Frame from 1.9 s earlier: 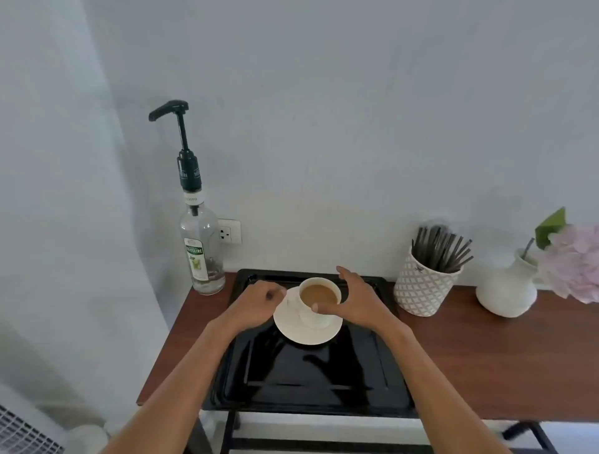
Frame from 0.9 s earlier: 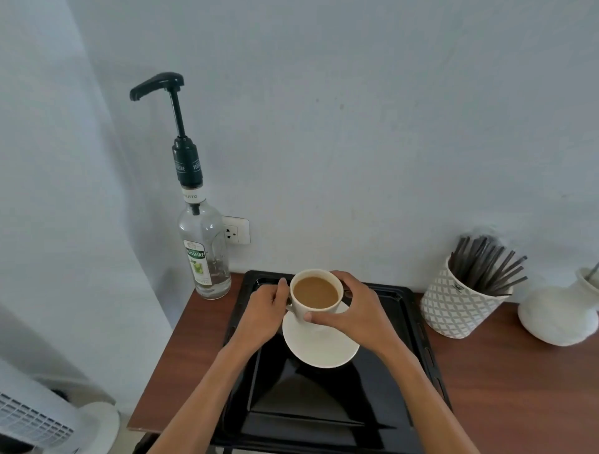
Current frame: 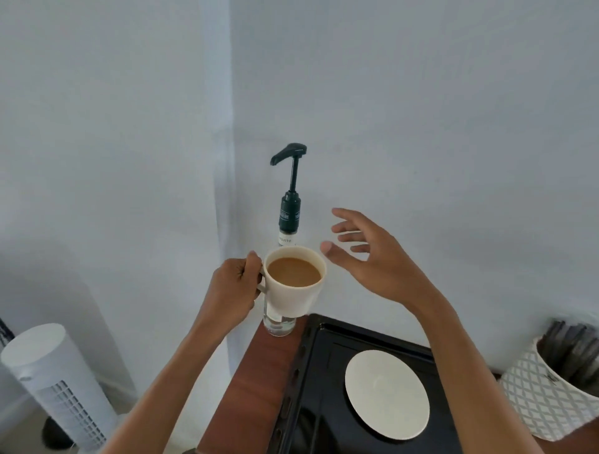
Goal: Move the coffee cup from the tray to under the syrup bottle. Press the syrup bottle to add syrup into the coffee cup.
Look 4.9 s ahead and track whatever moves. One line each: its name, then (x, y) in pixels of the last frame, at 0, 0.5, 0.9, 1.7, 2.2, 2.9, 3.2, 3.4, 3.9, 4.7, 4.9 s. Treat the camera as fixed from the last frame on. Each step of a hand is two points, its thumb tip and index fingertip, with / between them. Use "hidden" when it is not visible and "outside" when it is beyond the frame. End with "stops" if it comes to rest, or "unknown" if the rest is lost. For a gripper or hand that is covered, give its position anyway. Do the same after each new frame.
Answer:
white coffee cup: (293, 282) (268, 243) (266, 226) (261, 199) (261, 196) (261, 195) (264, 197) (263, 197) (264, 196) stops
dark green syrup pump head: (291, 152) (291, 152) (290, 156) (286, 158) stops
left hand: (254, 251)/(251, 287) (229, 220)/(219, 249) (228, 202)/(218, 227) (224, 178)/(218, 201) (222, 175)/(215, 199) (223, 174)/(215, 198) (224, 175)/(218, 198) (223, 176)/(218, 201) (226, 175)/(220, 199) stops
right hand: (323, 246)/(329, 211) (286, 100)/(278, 138) (260, 107)/(261, 168) (256, 107)/(256, 167) (260, 109)/(258, 172) (255, 113)/(264, 174) (252, 110)/(262, 175) (254, 107)/(261, 169) (253, 111)/(267, 177) (254, 121)/(269, 175) (254, 114)/(266, 175)

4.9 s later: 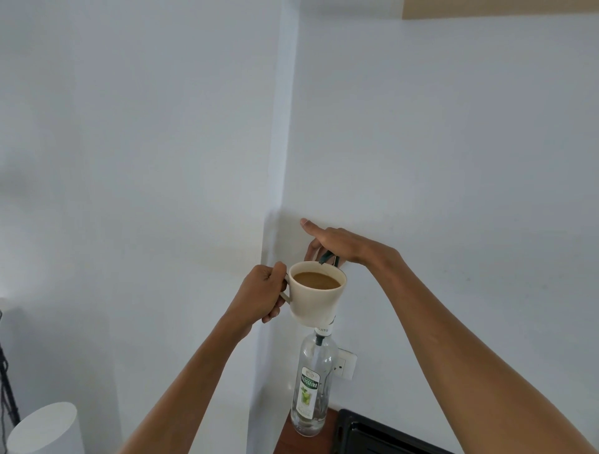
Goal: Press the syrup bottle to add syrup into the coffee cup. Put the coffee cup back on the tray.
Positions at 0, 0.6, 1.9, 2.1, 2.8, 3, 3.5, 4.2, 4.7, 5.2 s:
white coffee cup: (315, 293) (310, 294) (311, 291) (310, 290) (317, 312) (335, 341) (415, 442) outside outside outside
left hand: (279, 268)/(277, 295) (274, 269)/(269, 294) (276, 267)/(272, 291) (275, 266)/(271, 289) (280, 286)/(277, 311) (297, 310)/(294, 340) (367, 394)/(372, 437) outside outside outside
right hand: (302, 219)/(307, 266) (304, 213)/(304, 265) (304, 217)/(306, 264) (307, 212)/(306, 259) (370, 223)/(345, 251) (396, 269)/(362, 286) (456, 424)/(422, 422) outside outside outside

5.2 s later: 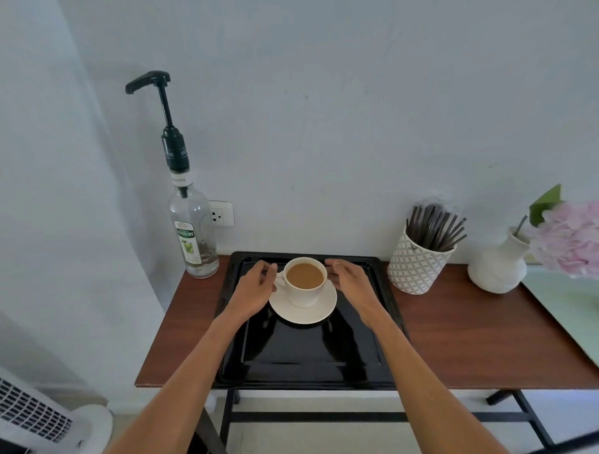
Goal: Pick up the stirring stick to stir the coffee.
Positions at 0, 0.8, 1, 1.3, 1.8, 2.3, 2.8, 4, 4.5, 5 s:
brown stirring stick: hidden hidden hidden (411, 226) (398, 195) (321, 252) (302, 256) (313, 255) stops
right hand: (336, 266)/(323, 263) (418, 232)/(416, 229) (402, 227)/(409, 221) (406, 224)/(405, 238) (397, 158)/(398, 178) (324, 218)/(321, 237) (304, 232)/(302, 251) (322, 232)/(317, 250) (319, 237)/(313, 253) (320, 239)/(314, 256)

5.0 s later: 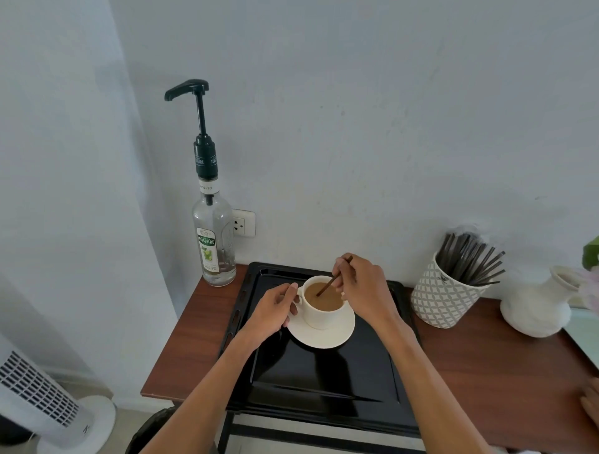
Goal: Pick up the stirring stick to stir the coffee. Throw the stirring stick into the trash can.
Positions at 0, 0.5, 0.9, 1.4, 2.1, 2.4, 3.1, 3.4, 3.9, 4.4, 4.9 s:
brown stirring stick: (331, 280) (329, 289) (349, 292) (348, 292) (338, 279) (336, 290) (342, 295) (349, 291) (352, 278) (344, 290) (236, 327)
left hand: (294, 284)/(298, 305) (294, 284)/(297, 305) (295, 284)/(298, 305) (295, 284)/(298, 305) (295, 284)/(299, 304) (294, 284)/(298, 305) (294, 285)/(298, 304) (294, 285)/(298, 304) (290, 293)/(295, 296) (262, 293)/(269, 292) (105, 339)/(108, 326)
right hand: (344, 260)/(335, 277) (340, 266)/(334, 285) (358, 266)/(352, 287) (358, 266)/(352, 287) (349, 260)/(342, 278) (351, 271)/(342, 287) (354, 269)/(347, 291) (361, 265)/(357, 285) (374, 262)/(361, 277) (387, 286)/(366, 292) (262, 319)/(240, 325)

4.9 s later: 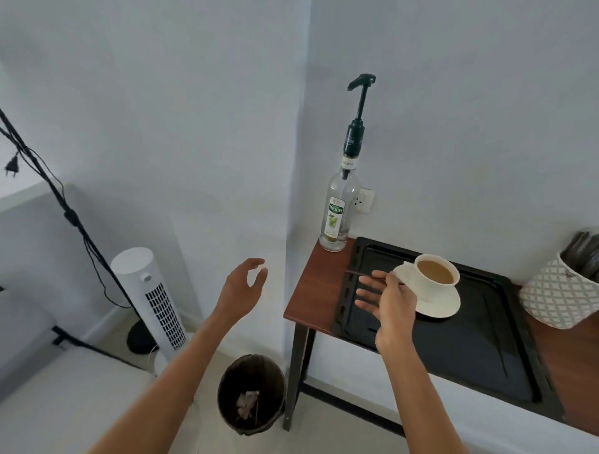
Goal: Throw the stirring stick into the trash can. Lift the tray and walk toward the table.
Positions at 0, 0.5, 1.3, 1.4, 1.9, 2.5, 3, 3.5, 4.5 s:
brown stirring stick: (369, 276) (249, 293) (256, 358) (255, 364) (250, 376) hidden hidden hidden hidden
left hand: (264, 269)/(262, 261) (223, 288)/(219, 262) (261, 281)/(229, 271) (259, 280)/(229, 271) (268, 295)/(241, 270) (268, 297)/(243, 272) (237, 332)/(234, 308) (194, 337)/(196, 310) (358, 291)/(349, 258)
right hand: (392, 274)/(373, 275) (261, 292)/(252, 294) (264, 356)/(258, 358) (264, 362)/(257, 364) (257, 373)/(251, 375) (255, 385)/(258, 384) (253, 371)/(261, 367) (223, 323)/(246, 317) (444, 298)/(456, 286)

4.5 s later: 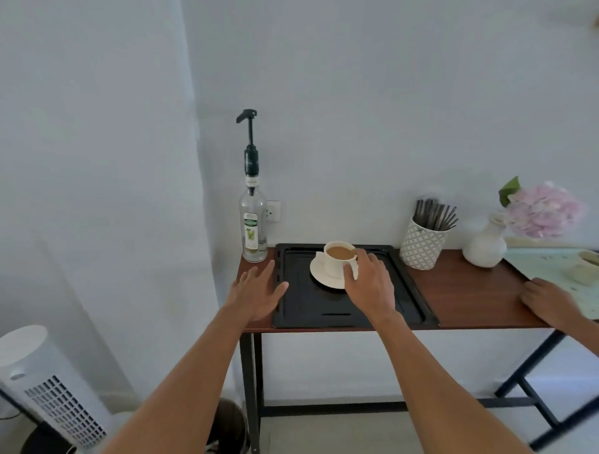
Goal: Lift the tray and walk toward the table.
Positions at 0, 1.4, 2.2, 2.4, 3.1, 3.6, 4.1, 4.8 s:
white coffee cup: (339, 258) (339, 258) (335, 272) (327, 275) (261, 295) (151, 363) outside hidden
black tray: (348, 286) (339, 300) (338, 310) (331, 314) (274, 333) (185, 395) outside outside
white saucer: (335, 271) (335, 271) (336, 287) (328, 291) (264, 312) (160, 383) outside hidden
left hand: (285, 282)/(271, 259) (284, 277)/(275, 264) (279, 296)/(268, 282) (268, 302)/(257, 288) (189, 346)/(173, 328) outside outside unknown
right hand: (347, 266)/(353, 255) (402, 275)/(403, 262) (405, 279)/(404, 263) (399, 281)/(396, 265) (342, 285)/(338, 267) (260, 318)/(253, 295) (100, 420)/(88, 386) outside

